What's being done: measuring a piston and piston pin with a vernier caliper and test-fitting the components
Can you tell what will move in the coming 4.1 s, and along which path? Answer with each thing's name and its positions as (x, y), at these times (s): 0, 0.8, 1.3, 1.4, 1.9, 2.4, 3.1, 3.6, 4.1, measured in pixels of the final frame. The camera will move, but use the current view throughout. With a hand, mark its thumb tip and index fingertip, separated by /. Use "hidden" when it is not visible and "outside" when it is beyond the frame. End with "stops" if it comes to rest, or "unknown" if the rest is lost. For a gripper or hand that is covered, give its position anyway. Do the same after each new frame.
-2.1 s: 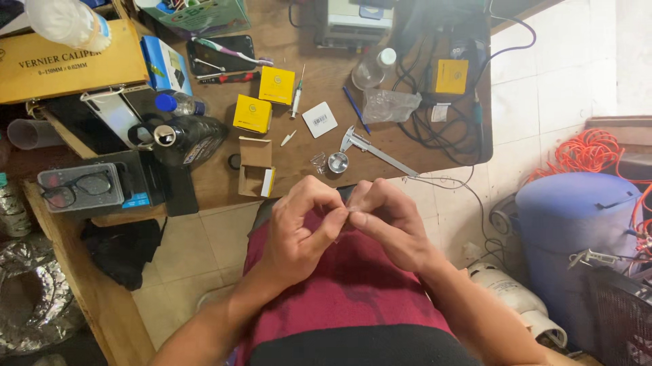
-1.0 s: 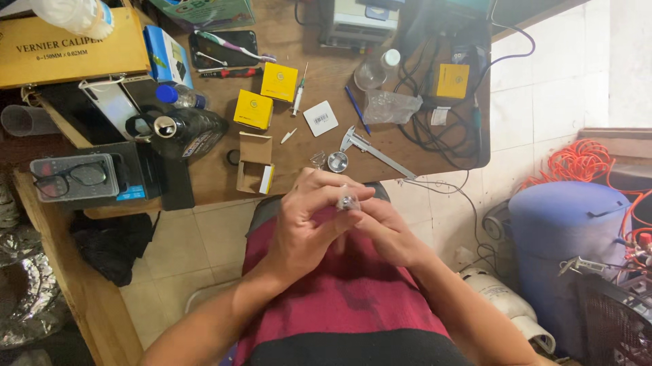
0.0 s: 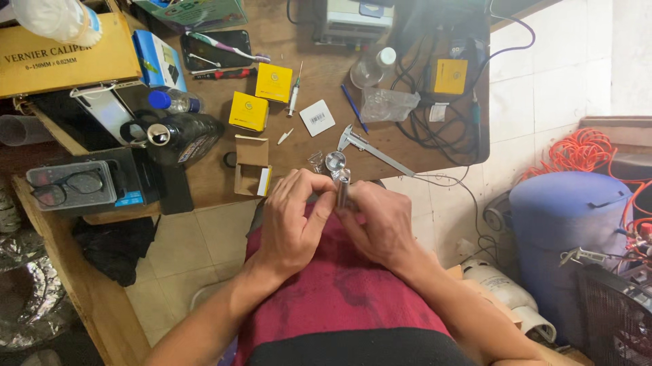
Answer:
steel piston pin: (342, 191) (338, 187) (349, 187) (346, 187) (352, 202) (350, 204) (376, 173) (414, 164) hidden
small clear plastic pin wrapper: (342, 177) (329, 162) (353, 165) (360, 159) (380, 161) (375, 180) (315, 164) (307, 152) (345, 151)
left hand: (333, 191)/(333, 194) (342, 205)/(323, 198) (341, 200)/(324, 195) (344, 202)/(328, 191) (345, 214)/(324, 214) (343, 213)/(329, 209) (301, 169)/(308, 181) (312, 166)/(292, 156) (337, 178)/(337, 146)
right hand: (337, 206)/(344, 207) (351, 208)/(348, 163) (347, 195)/(349, 179) (346, 192)/(352, 175) (349, 217)/(354, 192) (357, 206)/(350, 195) (385, 170)/(378, 168) (421, 148)/(416, 162) (416, 156)/(409, 159)

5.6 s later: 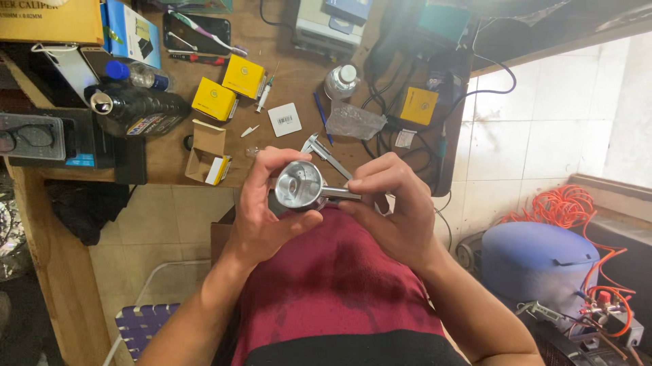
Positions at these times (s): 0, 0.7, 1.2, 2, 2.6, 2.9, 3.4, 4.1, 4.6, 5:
steel piston pin: (341, 192) (333, 199) (329, 204) (329, 212) (332, 257) (329, 261) (317, 226) (317, 210) (312, 212) (310, 214)
silver aluminium piston: (300, 186) (304, 186) (304, 194) (308, 191) (313, 226) (316, 237) (320, 221) (323, 204) (311, 200) (315, 212)
left hand: (325, 222)/(304, 158) (309, 222)/(301, 159) (304, 222)/(301, 172) (313, 216)/(308, 172) (324, 259)/(334, 199) (338, 277)/(337, 217) (325, 262)/(334, 206) (331, 243)/(308, 189) (293, 203)/(301, 190) (285, 196)/(304, 210)
right hand: (337, 202)/(351, 185) (328, 214)/(345, 192) (324, 215)/(337, 198) (325, 219)/(338, 209) (329, 285)/(323, 227) (316, 283)/(318, 236) (321, 252)/(331, 224) (325, 228)/(326, 213) (324, 215)/(330, 185) (327, 218)/(332, 192)

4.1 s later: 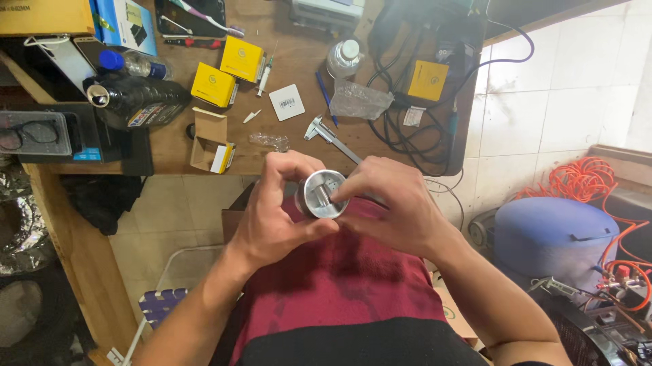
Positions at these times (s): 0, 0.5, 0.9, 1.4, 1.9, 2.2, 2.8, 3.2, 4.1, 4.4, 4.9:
steel piston pin: (322, 196) (316, 198) (315, 201) (310, 189) (318, 199) (323, 203) (310, 170) (313, 172) (321, 178) (309, 154) (333, 184)
silver aluminium piston: (323, 194) (310, 188) (314, 200) (310, 191) (320, 199) (325, 203) (311, 170) (312, 172) (321, 175) (309, 154) (338, 184)
left hand: (337, 231)/(311, 175) (297, 190)/(306, 176) (288, 183)/(309, 196) (316, 213)/(295, 178) (316, 231)/(301, 176) (323, 233)/(307, 183) (311, 194)/(296, 143) (323, 199)/(292, 159) (316, 195)/(304, 149) (307, 168)/(289, 137) (316, 205)/(316, 177)
right hand: (331, 215)/(331, 199) (329, 202)/(334, 170) (332, 205)/(337, 178) (335, 201)/(334, 168) (319, 218)/(335, 167) (326, 215)/(339, 178) (350, 199)/(368, 158) (416, 242)/(385, 226) (382, 236)/(372, 233) (383, 211)/(380, 216) (339, 216)/(328, 150)

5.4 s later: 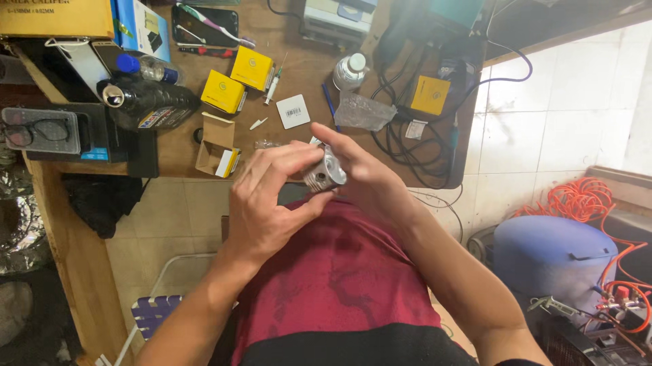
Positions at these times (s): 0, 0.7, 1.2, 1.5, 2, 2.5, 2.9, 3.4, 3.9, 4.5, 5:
steel piston pin: (322, 176) (323, 155) (288, 146) (311, 172) (300, 186) (283, 181) (268, 164) (262, 159) (272, 162) (285, 168) (314, 178)
silver aluminium piston: (325, 173) (321, 157) (289, 149) (305, 172) (293, 188) (277, 181) (253, 155) (203, 134) (196, 138) (237, 147) (265, 161)
left hand: (332, 182)/(316, 153) (331, 178)/(306, 149) (291, 173)/(270, 145) (320, 195)/(294, 174) (310, 211)/(277, 180) (291, 207)/(256, 169) (252, 180)/(242, 131) (196, 146)/(202, 115) (171, 133)/(203, 125) (215, 143)/(238, 134) (243, 157)/(266, 148)
right hand: (351, 176)/(314, 129) (330, 136)/(309, 163) (321, 166)/(317, 156) (315, 174)/(320, 166) (297, 192)/(314, 181) (287, 186)/(284, 177) (273, 179)/(281, 162) (262, 166)/(273, 165) (280, 156)/(272, 178) (290, 179)/(295, 181) (314, 190)/(327, 174)

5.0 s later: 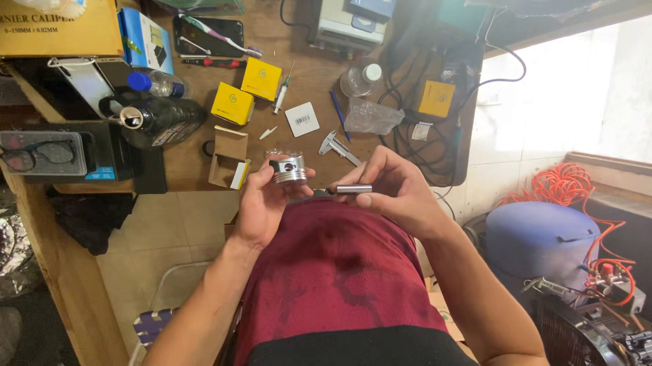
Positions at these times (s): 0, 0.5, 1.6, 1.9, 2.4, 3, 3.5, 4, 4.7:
steel piston pin: (354, 188) (368, 157) (327, 157) (324, 163) (324, 153) (322, 156) (316, 151) (327, 163) (288, 168)
silver aluminium piston: (288, 171) (275, 175) (283, 163) (282, 162) (284, 162) (277, 175) (283, 168) (287, 158) (275, 160)
left hand: (268, 168)/(287, 158) (258, 173)/(274, 162) (282, 178)/(280, 150) (282, 180)/(278, 147) (287, 171)/(282, 145) (257, 176)/(294, 155) (280, 180)/(287, 151) (282, 170)/(287, 146) (293, 176)/(292, 166)
right hand: (356, 200)/(365, 183) (370, 120)/(360, 150) (321, 161)/(325, 154) (324, 145)/(313, 154) (325, 150)/(325, 152) (320, 161)/(323, 153) (317, 157)/(324, 152) (326, 170)/(332, 160) (352, 174)/(368, 161)

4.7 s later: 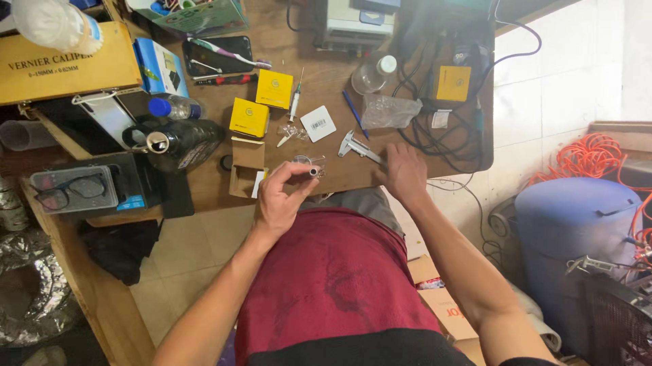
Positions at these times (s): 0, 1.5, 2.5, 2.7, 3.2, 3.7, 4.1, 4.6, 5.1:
steel piston pin: (313, 172) (301, 237) (305, 230) (305, 230) (298, 247) (295, 264) (292, 270) stops
steel vernier caliper: (366, 153) (335, 183) (333, 188) (333, 189) (327, 206) (326, 224) (322, 230) (323, 230) (328, 226)
left hand: (319, 180)/(317, 170) (295, 230)/(297, 215) (303, 213)/(303, 205) (301, 215)/(303, 204) (297, 236)/(297, 219) (290, 242)/(282, 235) (290, 246)/(277, 240) (283, 245)/(271, 242) (284, 238)/(274, 239)
right hand: (373, 172)/(388, 157) (354, 191)/(401, 157) (365, 203)/(400, 162) (365, 205)/(402, 167) (366, 222)/(395, 174) (364, 240)/(393, 186) (366, 245)/(390, 189) stops

